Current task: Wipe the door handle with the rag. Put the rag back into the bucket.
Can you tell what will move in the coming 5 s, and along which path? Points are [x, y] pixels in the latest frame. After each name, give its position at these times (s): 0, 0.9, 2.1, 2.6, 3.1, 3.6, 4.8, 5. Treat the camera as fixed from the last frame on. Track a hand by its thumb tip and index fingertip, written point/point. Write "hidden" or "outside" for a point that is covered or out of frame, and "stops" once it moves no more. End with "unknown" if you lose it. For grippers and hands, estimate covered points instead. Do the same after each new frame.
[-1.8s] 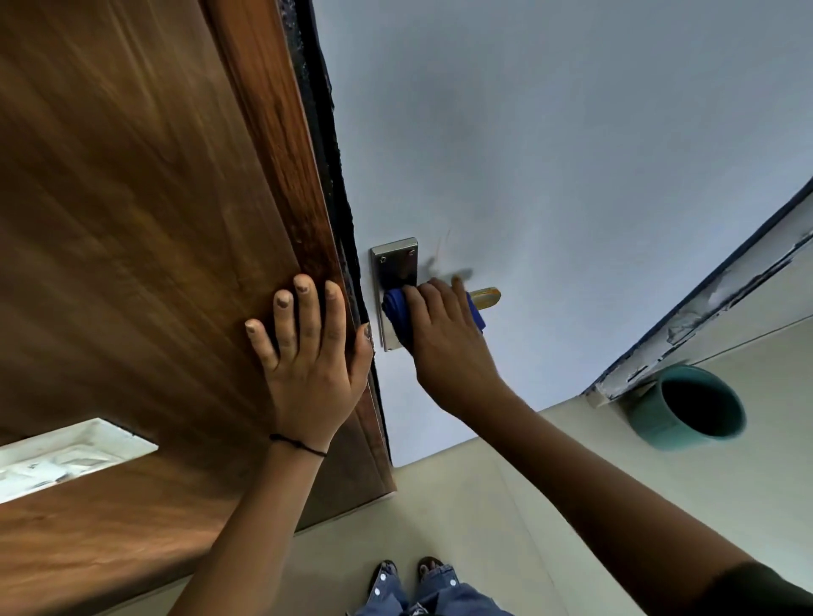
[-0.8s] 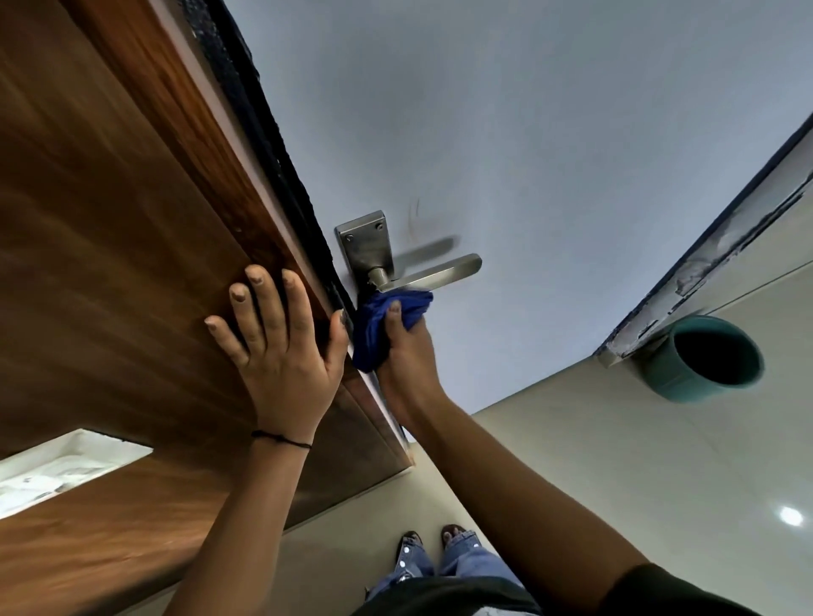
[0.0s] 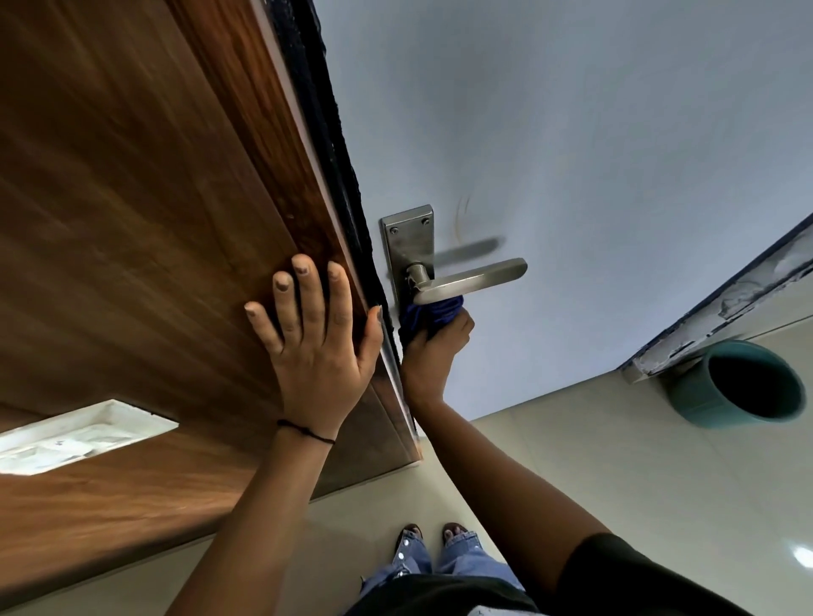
blue rag: [429, 319] [491, 307] [424, 291] [493, 270] [495, 288] [413, 322] outside outside
left hand: [373, 304]/[329, 264] [373, 302]/[329, 263] [370, 301]/[329, 262] [376, 315]/[335, 270] [372, 328]/[336, 276] [369, 340]/[337, 282] outside outside
right hand: [423, 330]/[440, 307] [479, 323]/[498, 277] [414, 312]/[417, 272] [486, 293]/[500, 253] [484, 311]/[480, 278] [402, 332]/[411, 317] outside outside

